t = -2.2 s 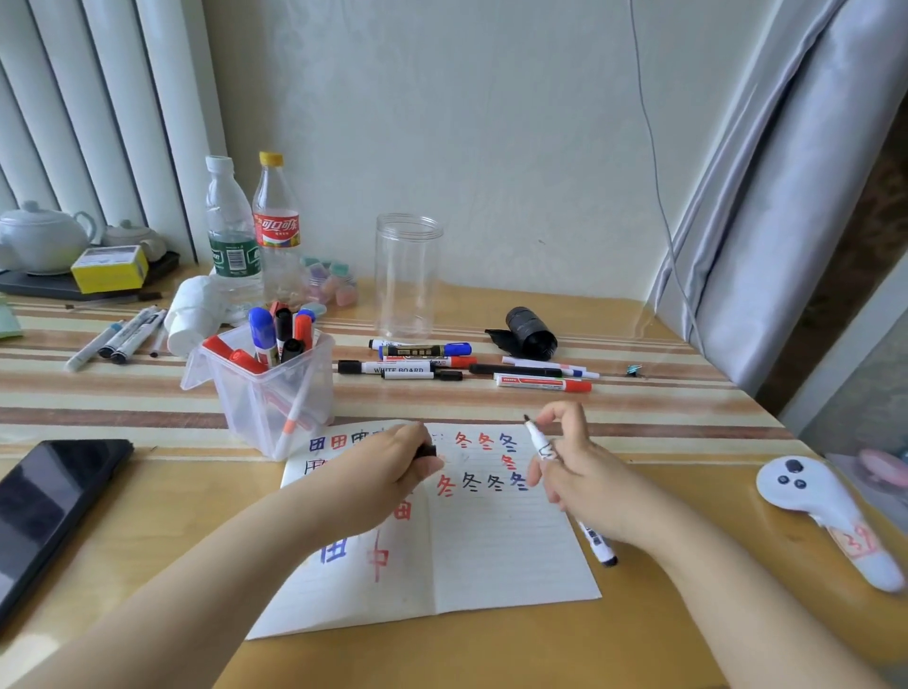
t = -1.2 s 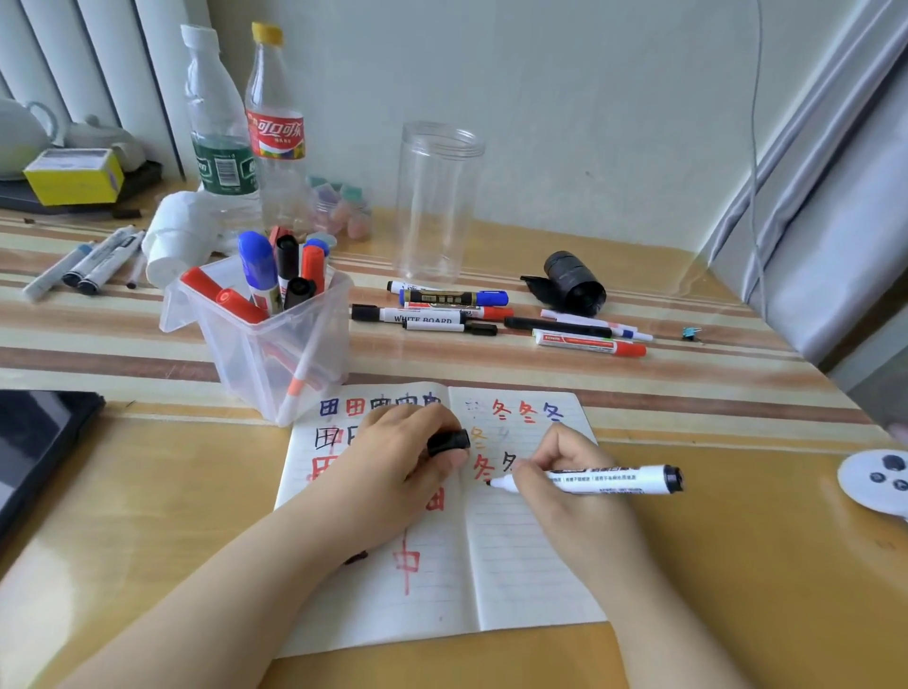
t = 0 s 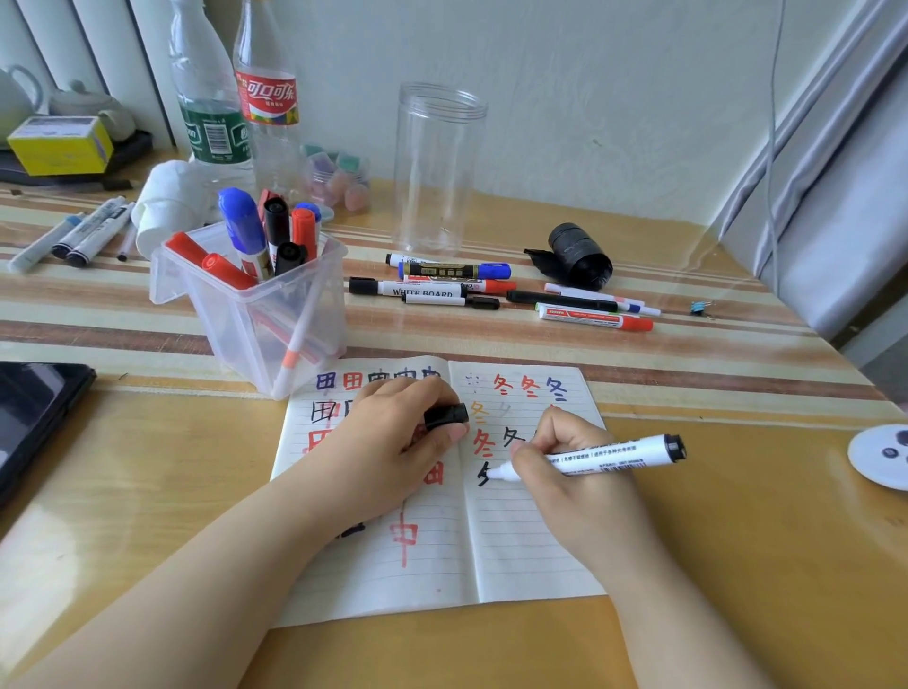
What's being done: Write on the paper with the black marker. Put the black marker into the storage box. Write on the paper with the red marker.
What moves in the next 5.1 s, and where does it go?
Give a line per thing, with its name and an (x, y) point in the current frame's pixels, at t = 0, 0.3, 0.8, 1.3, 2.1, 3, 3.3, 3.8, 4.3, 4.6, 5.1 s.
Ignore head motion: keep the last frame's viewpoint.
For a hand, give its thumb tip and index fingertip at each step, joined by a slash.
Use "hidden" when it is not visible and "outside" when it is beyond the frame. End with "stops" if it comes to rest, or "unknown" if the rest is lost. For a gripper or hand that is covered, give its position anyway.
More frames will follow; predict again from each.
white marker with black cap: (590, 459) (602, 459) (610, 461) (691, 423) (566, 379) (157, 200) (162, 195) (195, 222) (221, 244) stops
left hand: (462, 424)/(460, 410) (465, 425)/(460, 415) (467, 426)/(462, 417) (517, 432)/(531, 422) (458, 428)/(458, 416) (123, 143)/(96, 104) (128, 110)/(123, 28) (228, 184)/(240, 175) (507, 319)/(517, 295) (508, 328)/(515, 309) (504, 330)/(510, 306)
right hand: (518, 443)/(555, 474) (528, 448)/(564, 476) (532, 452)/(570, 477) (594, 396)/(614, 434) (455, 368)/(511, 412) (395, 245)/(370, 280) (428, 259)/(400, 285) (447, 292)/(425, 310) (595, 322)/(587, 296) (589, 314)/(586, 302) (580, 323)/(575, 315)

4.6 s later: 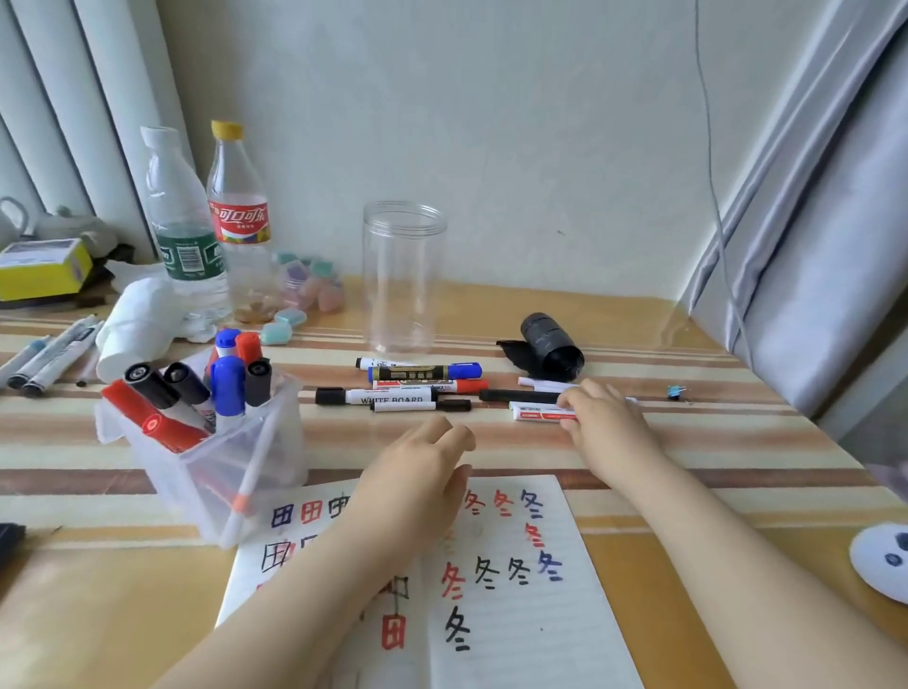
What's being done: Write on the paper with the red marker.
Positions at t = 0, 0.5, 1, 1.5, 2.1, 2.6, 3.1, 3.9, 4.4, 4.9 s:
red and white marker: (550, 413) (556, 432) (508, 558) (438, 643) (540, 624) (644, 661) (595, 618) (581, 635) (593, 632) (621, 646)
left hand: (473, 446)/(481, 422) (464, 458)/(471, 428) (453, 539)/(443, 593) (457, 595)/(430, 593) (406, 541)/(381, 544) (456, 543)/(455, 513) (445, 572)/(450, 542) (445, 577)/(446, 548) (444, 578)/(446, 548) (453, 583)/(460, 550)
right hand: (562, 411)/(559, 398) (550, 430)/(545, 419) (503, 490)/(489, 500) (456, 617)/(465, 607) (513, 564)/(496, 477) (551, 551)/(545, 581) (510, 575)/(546, 604) (504, 594)/(547, 634) (516, 593)/(561, 632) (524, 591)/(562, 625)

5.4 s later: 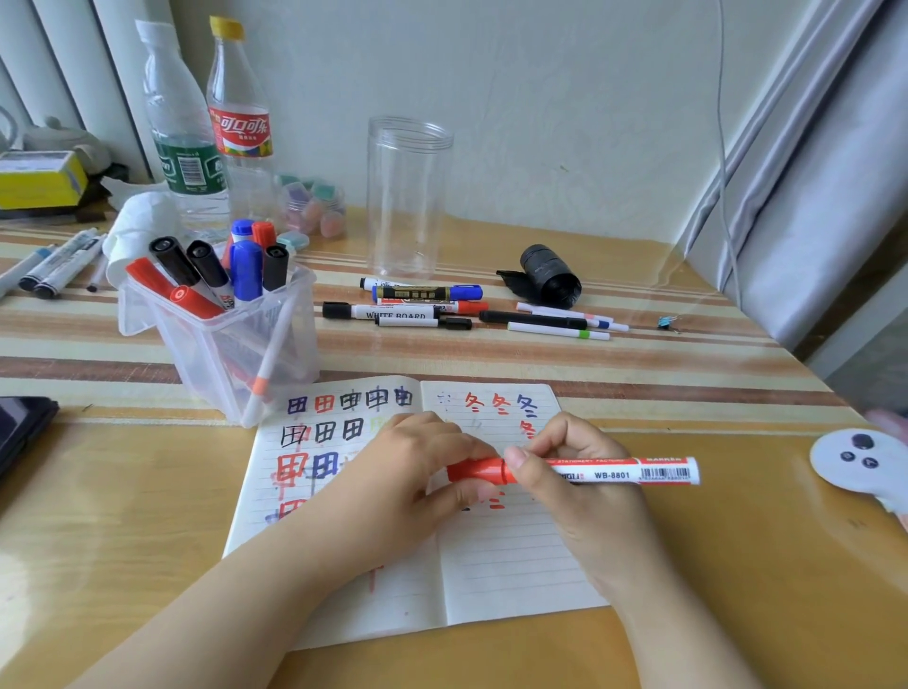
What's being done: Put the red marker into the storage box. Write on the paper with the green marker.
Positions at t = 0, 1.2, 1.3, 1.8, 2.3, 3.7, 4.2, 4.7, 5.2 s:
red and white marker: (585, 470) (235, 230) (107, 178) (174, 265) (160, 281) stops
thin white marker with green band: (559, 331) (559, 331) (559, 331) (559, 331) (559, 331) (537, 357) (563, 412) (591, 471) (627, 457)
left hand: (505, 483)/(511, 461) (211, 244)/(184, 194) (52, 155)/outside (154, 229)/(152, 207) (420, 312)/(428, 290) (477, 368)/(476, 379) (459, 459)/(446, 484) (434, 418)/(421, 440) (481, 438)/(487, 429)
right hand: (509, 461)/(528, 474) (421, 287)/(395, 343) (387, 276)/(366, 331) (372, 274)/(350, 334) (475, 315)/(463, 331) (524, 365)/(521, 399) (461, 487)/(470, 490) (562, 422)/(555, 405) (565, 407)/(547, 441)

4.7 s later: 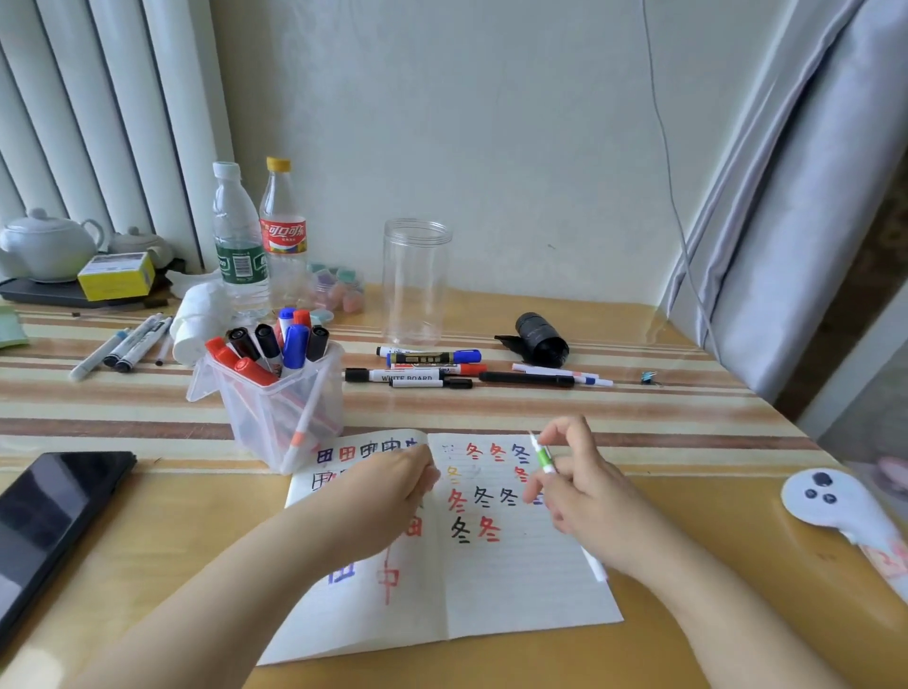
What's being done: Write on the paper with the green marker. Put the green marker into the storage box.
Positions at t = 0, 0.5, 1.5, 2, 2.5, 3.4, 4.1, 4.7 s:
thin white marker with green band: (567, 504) (595, 490) (581, 505) (580, 507) (589, 507) (588, 496) (555, 477) (210, 313)
left hand: (437, 462)/(427, 481) (478, 481)/(484, 473) (472, 490)/(476, 485) (473, 490)/(477, 485) (471, 490)/(475, 486) (502, 504)/(499, 491) (497, 481)/(497, 483) (177, 278)/(181, 280)
right hand: (543, 464)/(535, 449) (545, 451)/(532, 480) (529, 492)/(564, 515) (526, 497)/(560, 518) (541, 506)/(569, 517) (525, 478)/(550, 502) (493, 476)/(514, 485) (388, 389)/(384, 435)

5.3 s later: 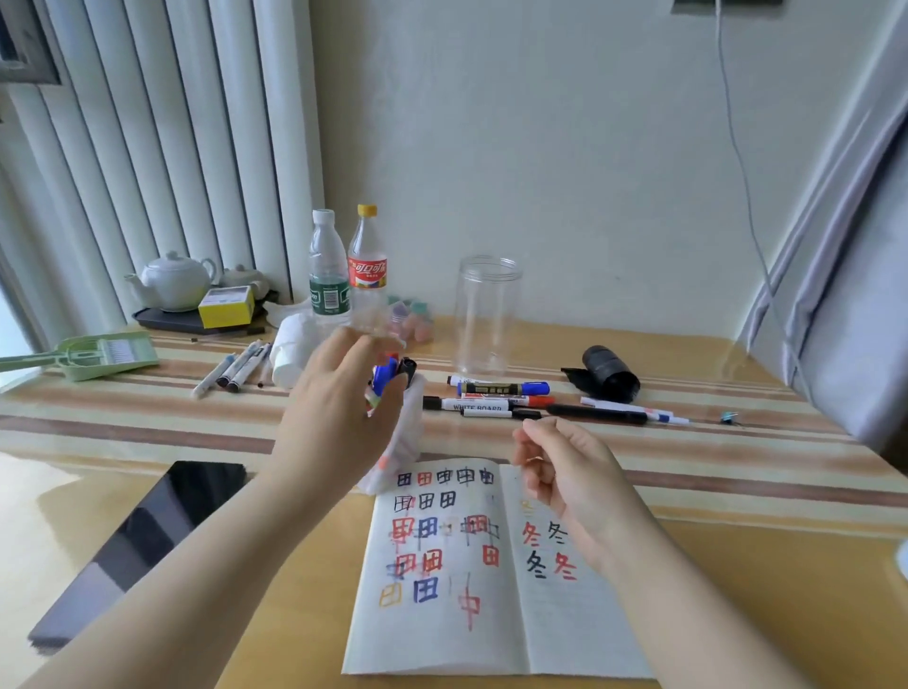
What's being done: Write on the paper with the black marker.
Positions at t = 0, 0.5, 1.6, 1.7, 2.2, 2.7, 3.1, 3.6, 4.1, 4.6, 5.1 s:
thin white marker with green band: (355, 375) (369, 392) stops
all-black marker: (597, 413) (597, 413) (606, 466) (598, 484) (599, 522) (612, 539) (654, 546) (706, 533) (701, 547) stops
left hand: (400, 375)/(393, 354) (547, 433)/(553, 416) (560, 468)/(556, 473) (553, 483)/(546, 490) (561, 512)/(551, 512) (545, 511)/(531, 521) (557, 526)/(556, 515) (586, 528)/(575, 522) (555, 537)/(565, 531) stops
right hand: (520, 426)/(511, 443) (617, 423)/(607, 404) (603, 478)/(589, 479) (610, 500)/(610, 515) (555, 539)/(550, 486) (543, 510)/(545, 464) (624, 502)/(604, 482) (641, 494)/(637, 525) (628, 529)/(664, 552) (625, 537)/(661, 562) (633, 539)/(668, 561)

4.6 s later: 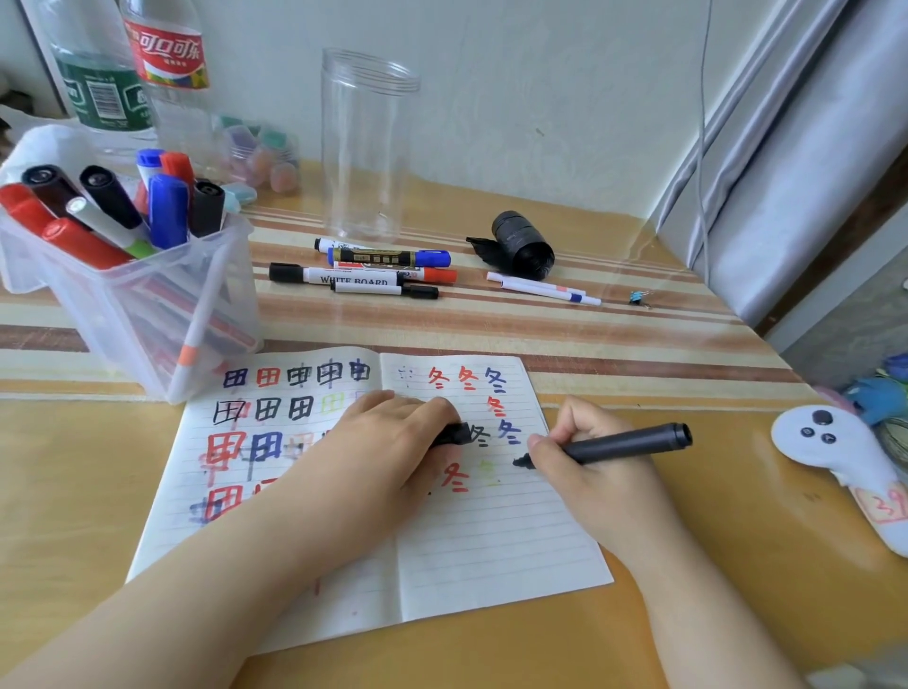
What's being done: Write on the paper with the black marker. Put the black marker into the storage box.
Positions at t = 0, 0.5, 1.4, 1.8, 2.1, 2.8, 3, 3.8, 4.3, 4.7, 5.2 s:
all-black marker: (606, 448) (612, 445) (621, 447) (639, 418) (592, 400) (545, 400) (538, 406) (139, 157) (116, 174) (133, 212) (151, 251)
left hand: (446, 448)/(451, 440) (444, 446)/(453, 437) (447, 447)/(454, 435) (469, 419)/(479, 399) (472, 429)/(485, 409) (471, 426)/(464, 426) (463, 432)/(452, 435) (22, 117)/outside (37, 94)/outside (136, 154)/(154, 151) (382, 318)/(392, 292)
right hand: (529, 435)/(569, 462) (538, 436)/(577, 460) (540, 447)/(580, 466) (554, 406)/(564, 418) (503, 396)/(517, 408) (517, 382)/(500, 407) (502, 386)/(522, 426) (346, 227)/(271, 299) (317, 242)/(248, 323) (376, 278)/(338, 321) (430, 285)/(416, 275)

